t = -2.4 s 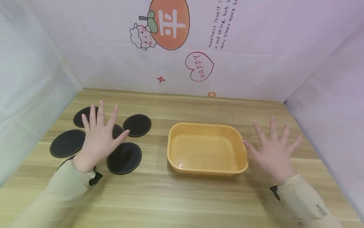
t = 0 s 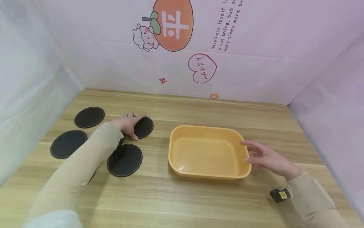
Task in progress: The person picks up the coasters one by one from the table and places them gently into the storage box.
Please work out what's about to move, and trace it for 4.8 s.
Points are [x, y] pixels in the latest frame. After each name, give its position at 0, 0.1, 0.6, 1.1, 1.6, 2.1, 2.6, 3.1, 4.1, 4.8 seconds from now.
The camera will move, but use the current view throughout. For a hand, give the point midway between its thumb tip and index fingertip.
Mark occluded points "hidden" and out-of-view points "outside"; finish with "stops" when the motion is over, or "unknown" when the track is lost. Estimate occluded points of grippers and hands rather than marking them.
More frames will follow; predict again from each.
round black coaster: [140, 127] [140, 127] [139, 127] [144, 130] [143, 127] [152, 121] [179, 116] [211, 111] [224, 141] [223, 153]
left hand: [146, 127] [145, 127] [144, 124] [143, 123] [141, 119] [147, 115] [174, 108] [205, 103] [225, 130] [224, 141]

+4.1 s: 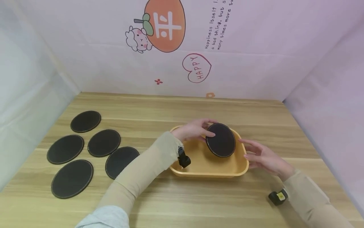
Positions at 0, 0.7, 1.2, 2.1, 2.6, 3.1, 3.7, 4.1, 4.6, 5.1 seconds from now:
round black coaster: [220, 140] [219, 151] [219, 153] stops
left hand: [220, 129] [220, 140] [219, 141] [217, 136] [204, 125] [184, 125] [174, 132] [162, 142] [147, 156] [133, 160]

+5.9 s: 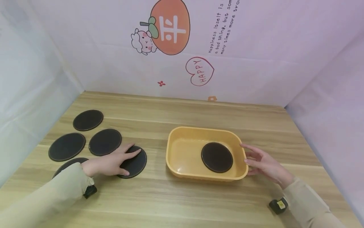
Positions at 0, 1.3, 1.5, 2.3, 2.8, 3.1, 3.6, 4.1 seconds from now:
round black coaster: [130, 161] [133, 159] [132, 158] [132, 158] [136, 153] [135, 148] [135, 137] [145, 127]
left hand: [140, 162] [141, 150] [139, 149] [130, 147] [131, 143] [130, 139] [127, 130] [136, 123]

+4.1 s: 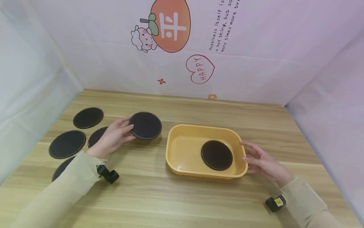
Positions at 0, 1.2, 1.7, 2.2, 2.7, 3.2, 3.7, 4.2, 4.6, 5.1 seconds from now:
round black coaster: [145, 125] [219, 112] [228, 133] [224, 150] [220, 154] [218, 154] stops
left hand: [136, 121] [209, 106] [221, 123] [221, 136] [218, 141] [214, 140] [212, 140] [212, 140] [213, 139] [215, 130]

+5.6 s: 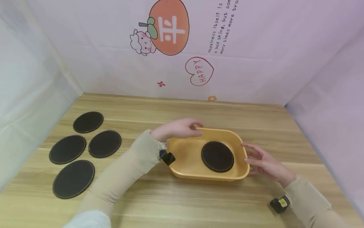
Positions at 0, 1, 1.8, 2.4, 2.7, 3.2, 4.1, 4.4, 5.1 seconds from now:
round black coaster: [105, 144] [105, 144] [105, 144] [105, 144] [105, 144] [108, 142] [120, 140] [124, 141] [124, 141]
left hand: [206, 131] [165, 138] [121, 137] [118, 148] [115, 148] [117, 145] [129, 142] [132, 143] [132, 143]

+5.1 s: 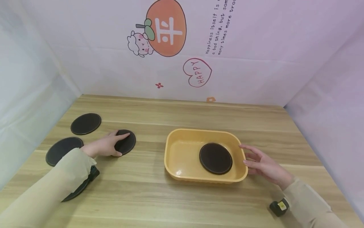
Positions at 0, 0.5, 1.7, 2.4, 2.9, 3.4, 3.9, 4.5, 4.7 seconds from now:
round black coaster: [121, 142] [121, 142] [115, 146] [116, 148] [121, 145] [128, 139] [137, 128] [162, 109] [177, 104]
left hand: [130, 145] [130, 144] [117, 141] [116, 138] [119, 137] [125, 134] [133, 122] [157, 104] [172, 98]

